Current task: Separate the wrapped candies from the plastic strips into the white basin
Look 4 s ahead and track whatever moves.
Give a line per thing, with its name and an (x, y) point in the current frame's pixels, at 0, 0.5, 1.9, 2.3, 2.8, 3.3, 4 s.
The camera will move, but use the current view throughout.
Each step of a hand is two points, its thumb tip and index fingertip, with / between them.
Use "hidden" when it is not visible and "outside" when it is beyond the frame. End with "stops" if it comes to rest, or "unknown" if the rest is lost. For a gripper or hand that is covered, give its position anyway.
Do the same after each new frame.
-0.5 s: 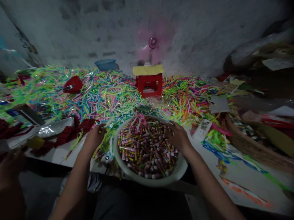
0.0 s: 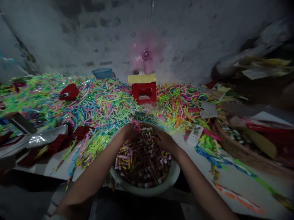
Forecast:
pink plastic strip with wrapped candy: hidden hidden (133, 154) (132, 155) (134, 155) (125, 151) hidden
left hand: (138, 131)/(137, 126) (130, 134)/(131, 135) (137, 153)/(135, 149) (137, 153)/(136, 149) (138, 155)/(137, 152) (129, 151)/(129, 146) (139, 137)/(140, 139)
right hand: (154, 137)/(153, 137) (152, 155)/(150, 154) (146, 167)/(145, 162) (145, 167)/(143, 163) (145, 166)/(142, 161) (147, 162)/(146, 158) (158, 151)/(158, 150)

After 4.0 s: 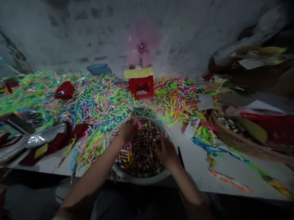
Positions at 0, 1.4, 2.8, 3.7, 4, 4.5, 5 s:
pale green plastic strip with wrapped candy: hidden (133, 149) (109, 140) hidden hidden hidden hidden
pale pink plastic strip with wrapped candy: hidden hidden hidden hidden (129, 127) (130, 148) (130, 148)
bright pink plastic strip with wrapped candy: (138, 123) (138, 130) stops
left hand: (137, 131)/(138, 133) (137, 146)/(136, 141) (114, 136)/(114, 132) (133, 135)/(130, 135) (132, 133)/(128, 136) (135, 144)/(135, 141) (134, 143)/(134, 142)
right hand: (156, 143)/(156, 142) (145, 162)/(145, 162) (154, 150)/(154, 144) (152, 151)/(150, 145) (150, 152)/(147, 148) (146, 157)/(144, 154) (146, 157)/(144, 154)

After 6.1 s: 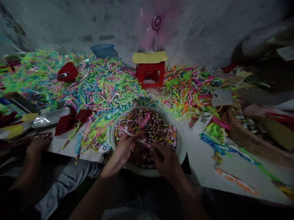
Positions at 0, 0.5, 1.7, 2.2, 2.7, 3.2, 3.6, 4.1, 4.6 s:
bright pink plastic strip with wrapped candy: (145, 120) (145, 120) (148, 114) (135, 135) (136, 136) (139, 140) (113, 123) hidden hidden
left hand: (143, 135)/(142, 133) (144, 137)/(141, 136) (146, 119)/(146, 121) (139, 132)/(141, 129) (140, 133)/(140, 131) (146, 138)/(145, 135) (119, 119)/(116, 116) (131, 118)/(131, 111) unknown
right hand: (152, 149)/(149, 146) (150, 150)/(147, 149) (172, 140)/(175, 141) (154, 145)/(151, 141) (152, 145)/(148, 142) (150, 149)/(149, 151) (160, 139)/(161, 134) (163, 137)/(164, 140) (161, 125)/(160, 123)

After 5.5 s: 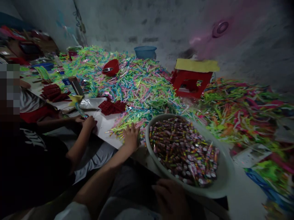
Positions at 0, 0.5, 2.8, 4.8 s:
heap of candies with colorful strip tails: (126, 126) (125, 124) (134, 120) (128, 124)
bunch of green, blue and pink plastic strips: hidden hidden (161, 98) (167, 92)
left hand: (139, 143)/(140, 127) (136, 131)/(139, 120) (135, 110)/(135, 107) (164, 104)/(164, 93)
right hand: (160, 191)/(155, 188) (140, 164)/(138, 155) (195, 126)/(190, 126) unknown

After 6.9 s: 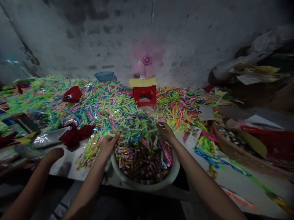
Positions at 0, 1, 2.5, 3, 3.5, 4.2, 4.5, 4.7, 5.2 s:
whitish green plastic strip with wrapped candy: hidden (127, 153) (122, 151) (118, 150) (123, 150) (129, 155) stops
left hand: (121, 133)/(122, 139) (119, 153)/(128, 160) (128, 156)/(130, 148) (131, 156)/(128, 153) (130, 153)/(129, 152) (135, 154)/(128, 146) stops
right hand: (156, 124)/(157, 123) (147, 157)/(145, 157) unknown

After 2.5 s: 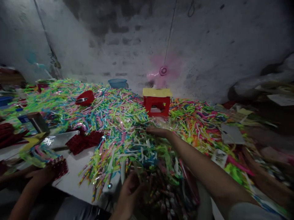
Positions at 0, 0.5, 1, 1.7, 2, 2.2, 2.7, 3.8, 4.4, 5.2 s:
whitish green plastic strip with wrapped candy: (137, 173) (133, 171) (139, 173) (145, 180) (147, 182) (147, 183) (147, 182) (122, 163) (110, 164) (117, 160)
left hand: (146, 184)/(146, 171) (149, 183)/(144, 177) (150, 180)/(145, 177) (155, 182)/(143, 167) (155, 183)/(144, 168) (156, 182)/(144, 167) (156, 185)/(145, 168) (129, 167)/(129, 163) (116, 173)/(114, 162) (115, 162)/(116, 161)

